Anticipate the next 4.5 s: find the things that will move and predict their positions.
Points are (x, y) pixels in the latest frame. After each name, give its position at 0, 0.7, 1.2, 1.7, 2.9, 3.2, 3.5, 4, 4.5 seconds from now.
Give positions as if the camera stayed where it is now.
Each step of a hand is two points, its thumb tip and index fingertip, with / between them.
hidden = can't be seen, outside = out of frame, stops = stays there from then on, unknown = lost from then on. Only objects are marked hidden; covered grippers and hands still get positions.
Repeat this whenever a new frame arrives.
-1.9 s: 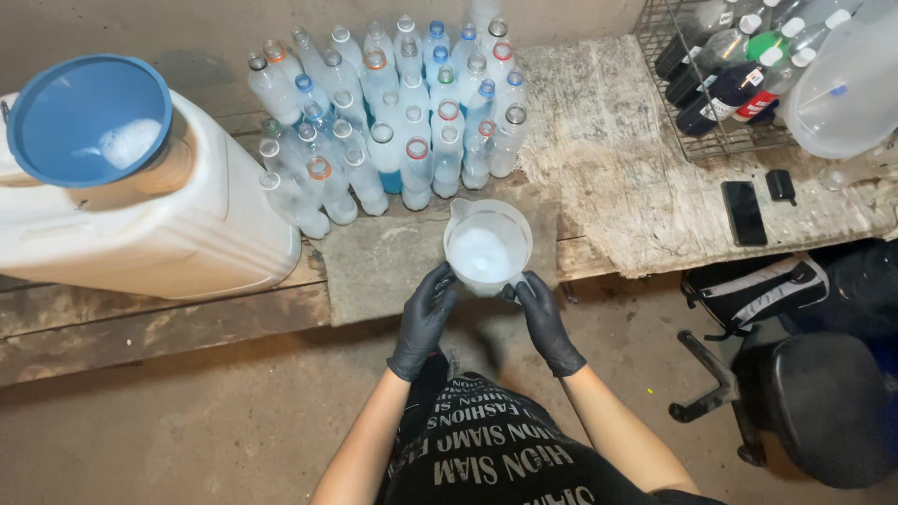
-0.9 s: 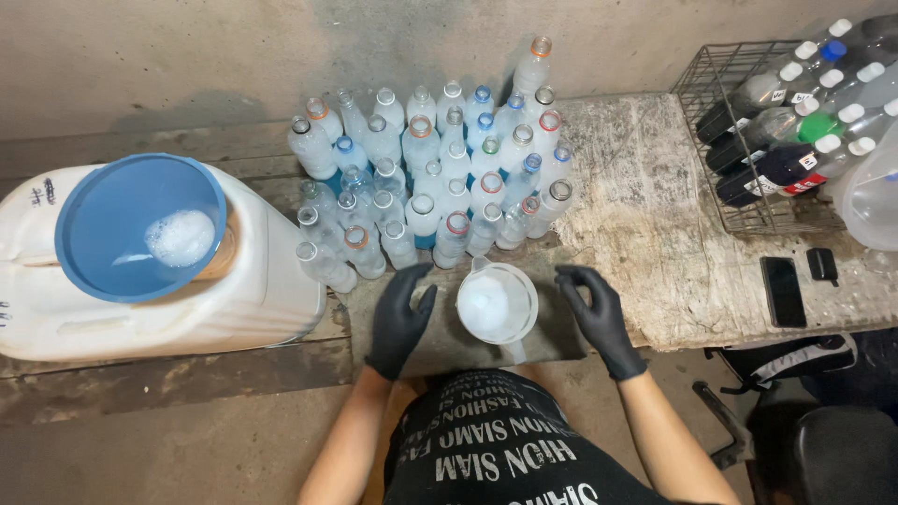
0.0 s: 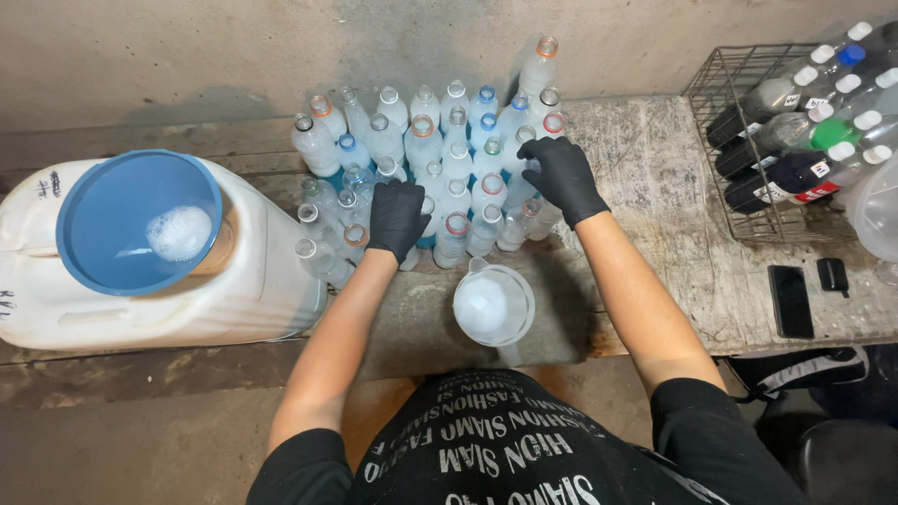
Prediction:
clear bottle with wide grey neck: (427, 222) (413, 178) (384, 309) (393, 313) (391, 315) (390, 324) (386, 317) (372, 314) (381, 310)
clear bottle with red neck ring: (488, 194) (487, 194) (493, 187) (538, 154) (561, 305) (557, 297) (585, 300) (619, 290) (627, 279)
left hand: (423, 220)/(417, 207) (408, 189)/(394, 149) (407, 302)/(385, 270) (395, 319)/(383, 298) (420, 327)/(385, 305) (417, 336)/(374, 311) (403, 337)/(367, 296) (397, 325)/(394, 278) (397, 325)/(407, 279)
right hand: (529, 177)/(524, 159) (499, 200)/(485, 176) (504, 185)/(497, 162) (574, 139)/(570, 96) (544, 326)/(571, 279) (532, 314)/(561, 281) (562, 314)/(594, 270) (601, 299)/(596, 252) (605, 287)/(595, 245)

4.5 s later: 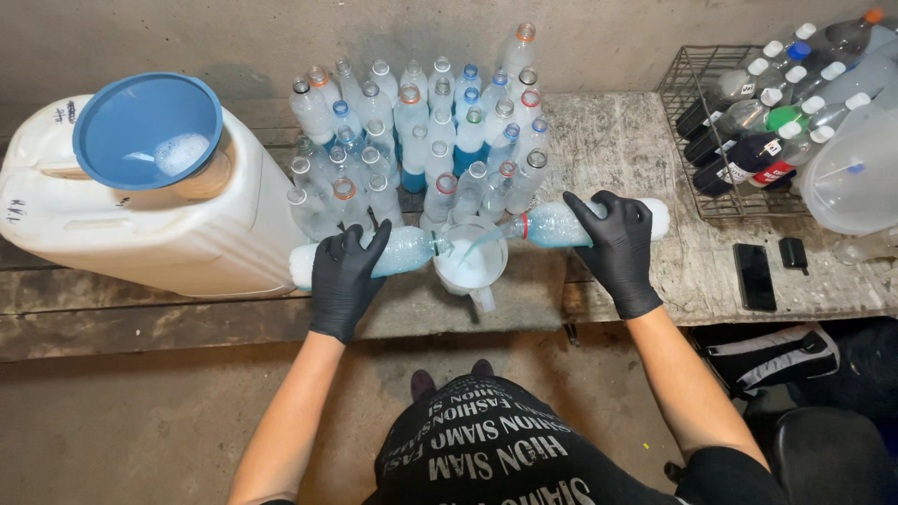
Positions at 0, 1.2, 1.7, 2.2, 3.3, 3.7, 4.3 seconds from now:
clear bottle with wide grey neck: (366, 257) (362, 251) (356, 240) (354, 227) (389, 261) (378, 260) (397, 157)
clear bottle with red neck ring: (592, 223) (607, 206) (615, 193) (618, 172) (561, 232) (596, 242) (515, 114)
left hand: (381, 275)/(391, 226) (375, 270)/(394, 226) (366, 255)/(393, 221) (362, 233)/(399, 212) (403, 289)/(384, 236) (405, 278)/(364, 239) (422, 175)/(379, 122)
right hand: (577, 243)/(566, 199) (595, 231)/(571, 182) (603, 217)/(575, 173) (602, 185)/(565, 161) (535, 267)/(562, 214) (586, 255)/(638, 221) (493, 133)/(545, 70)

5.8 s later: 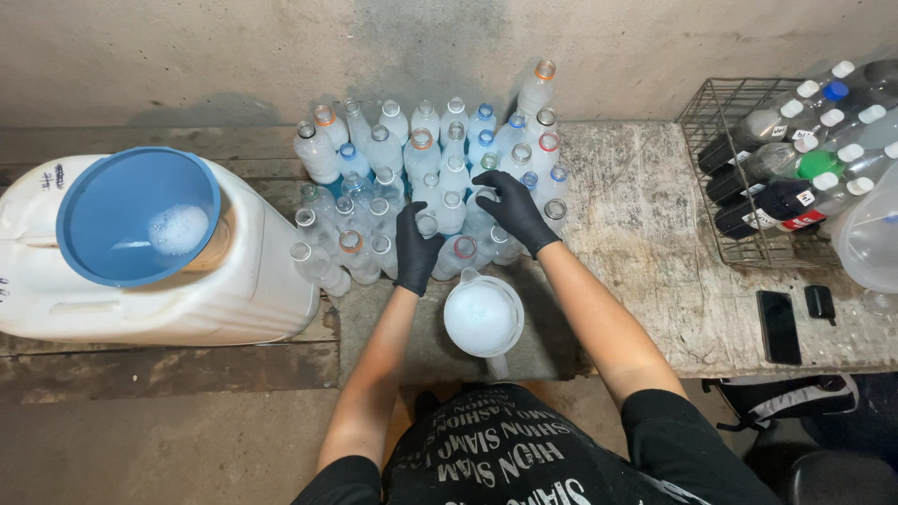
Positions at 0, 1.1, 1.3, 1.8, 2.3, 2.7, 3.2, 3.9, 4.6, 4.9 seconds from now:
slim clear plastic bottle: (428, 192) (428, 192) (428, 192) (428, 192) (426, 189) (424, 187) (419, 159) (374, 270) (386, 339) (379, 335)
clear bottle with white neck ring: (453, 177) (453, 177) (453, 177) (453, 177) (449, 176) (452, 173) (459, 135) (605, 256) (557, 323) (558, 319)
left hand: (441, 241)/(425, 206) (456, 251)/(452, 232) (451, 246)/(453, 225) (439, 224)/(436, 204) (431, 197)/(429, 169) (424, 193)/(420, 184) (417, 142)/(405, 121) (364, 267)/(343, 227) (387, 341)/(379, 319) (399, 346)/(369, 316)
right hand: (478, 202)/(478, 182) (490, 249)/(478, 233) (492, 252)/(478, 235) (492, 223)/(481, 201) (460, 181)/(448, 157) (462, 176)/(452, 156) (472, 114)/(463, 84) (640, 219)/(644, 183) (567, 325)/(576, 301) (551, 326)/(575, 298)

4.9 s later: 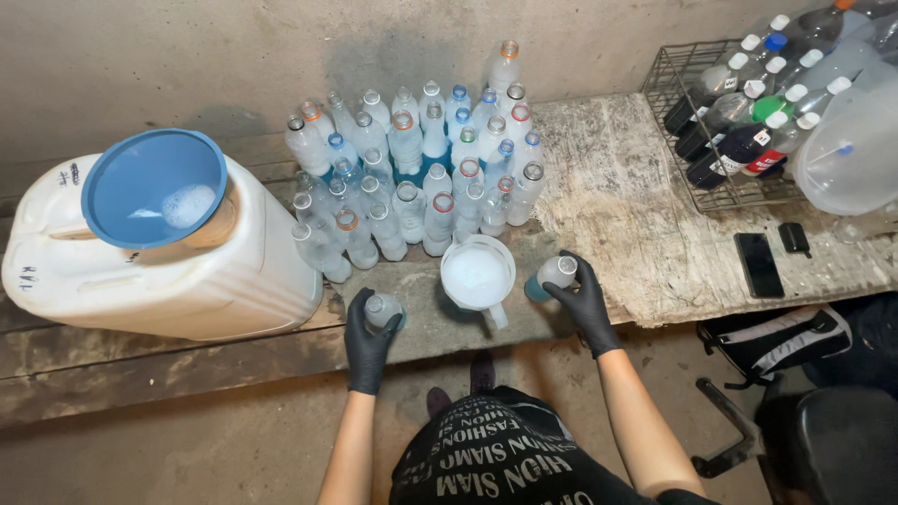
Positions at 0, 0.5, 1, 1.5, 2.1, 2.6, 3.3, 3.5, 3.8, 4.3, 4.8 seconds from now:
slim clear plastic bottle: (383, 310) (387, 301) (398, 308) (385, 296) (379, 290) (374, 287) (367, 280) (368, 280) (363, 280) (360, 275) (362, 273)
clear bottle with white neck ring: (550, 278) (549, 278) (565, 274) (571, 276) (580, 272) (582, 270) (591, 261) (593, 260) (596, 260) (600, 254) (603, 252)
left hand: (404, 318)/(372, 293) (411, 307)/(379, 294) (406, 321)/(382, 287) (401, 304)/(408, 266) (394, 297)/(408, 261) (390, 283)/(412, 256) (379, 271)/(408, 251) (379, 271)/(410, 251) (375, 270)/(405, 251) (373, 267)/(407, 249) (377, 268)/(414, 246)
right hand: (544, 285)/(563, 256) (529, 285)/(554, 264) (556, 295)/(566, 254) (558, 294)/(546, 248) (564, 290)/(546, 249) (569, 289)/(548, 248) (579, 282)/(557, 240) (570, 285)/(558, 239) (581, 284)/(562, 239) (590, 275)/(568, 235) (592, 274)/(565, 236)

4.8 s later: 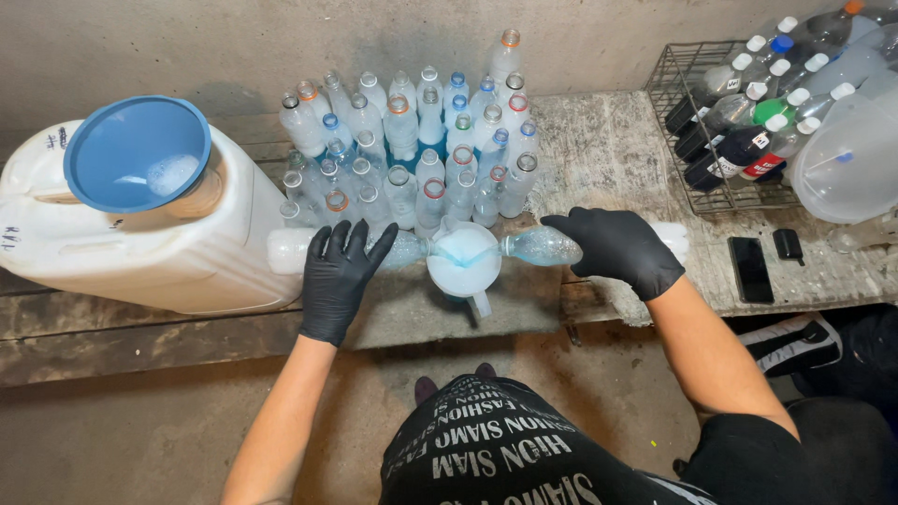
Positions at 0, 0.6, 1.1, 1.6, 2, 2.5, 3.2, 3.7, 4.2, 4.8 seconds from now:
slim clear plastic bottle: (348, 250) (360, 237) (362, 240) (409, 272) (390, 260) (379, 130) (397, 131) (405, 147) (405, 159) (408, 162)
clear bottle with white neck ring: (593, 244) (584, 227) (576, 228) (524, 239) (527, 250) (477, 105) (438, 89) (432, 118) (428, 135) (431, 147)
left hand: (364, 246)/(401, 225) (384, 242)/(416, 223) (381, 246)/(414, 225) (426, 294)/(402, 250) (417, 281)/(363, 221) (399, 150)/(354, 102) (416, 144)/(390, 107) (418, 157)/(398, 130) (410, 153)/(399, 130) (410, 156)/(408, 135)
right hand: (581, 265)/(557, 226) (573, 238)/(532, 214) (557, 249)/(532, 207) (508, 259)/(525, 204) (515, 248)/(539, 206) (474, 118)/(511, 52) (422, 96)/(443, 45) (425, 137)/(432, 97) (437, 150)/(425, 116) (443, 144)/(435, 120)

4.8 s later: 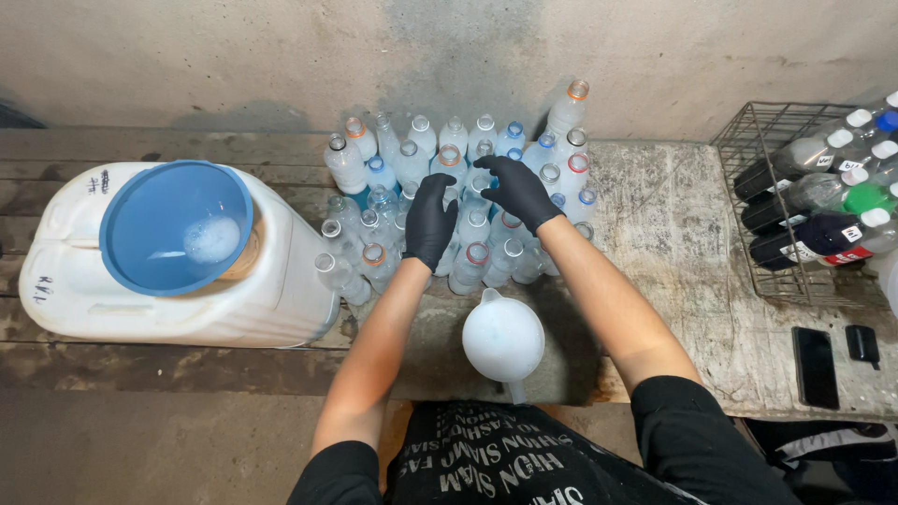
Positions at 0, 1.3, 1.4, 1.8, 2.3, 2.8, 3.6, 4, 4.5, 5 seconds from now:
clear bottle with black neck ring: (347, 168) (354, 164) (354, 165) (344, 161) (317, 134) (305, 149) (403, 365) (401, 371) (408, 346) (403, 341)
clear bottle with blue neck ring: (380, 178) (384, 183) (385, 184) (382, 180) (368, 159) (402, 146) (577, 366) (566, 370) (567, 361) (564, 351)
left hand: (453, 208)/(454, 187) (366, 163)/(349, 150) (366, 165)/(351, 158) (356, 160)/(339, 153) (325, 118)/(303, 102) (317, 112)/(276, 90) (414, 368)/(398, 347) (412, 372)/(401, 355) (433, 370)/(396, 331) (434, 359)/(397, 329)
right hand: (489, 196)/(484, 169) (397, 175)/(387, 166) (397, 180)/(390, 171) (390, 179)/(382, 168) (378, 144)/(360, 124) (418, 119)/(418, 80) (597, 368)/(605, 342) (574, 370)/(588, 350) (546, 370)/(580, 336) (537, 362)/(571, 338)

